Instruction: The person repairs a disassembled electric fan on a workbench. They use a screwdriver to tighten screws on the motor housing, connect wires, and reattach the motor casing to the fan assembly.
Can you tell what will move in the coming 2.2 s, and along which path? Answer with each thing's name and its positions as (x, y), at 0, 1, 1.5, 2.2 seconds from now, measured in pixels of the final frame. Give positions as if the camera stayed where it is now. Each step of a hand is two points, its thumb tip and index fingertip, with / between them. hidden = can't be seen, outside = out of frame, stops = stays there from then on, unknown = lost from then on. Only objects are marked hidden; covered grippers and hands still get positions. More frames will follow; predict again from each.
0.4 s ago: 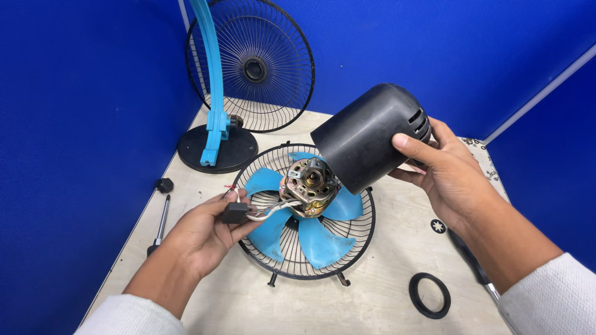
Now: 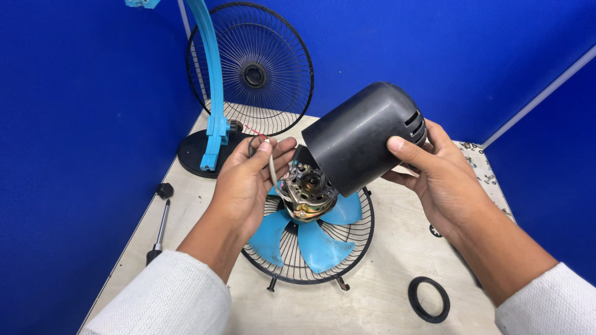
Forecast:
black plastic motor casing: (363, 137) (383, 118) (399, 116) (394, 110)
motor wire bundle with black capacitor: (274, 166) (303, 135) (258, 168) (333, 140)
left hand: (267, 141)/(274, 145) (292, 146)/(313, 123) (266, 118)/(271, 119) (334, 128)/(345, 140)
right hand: (390, 138)/(398, 119) (412, 125)/(422, 103) (429, 114)/(422, 105) (428, 111)/(419, 103)

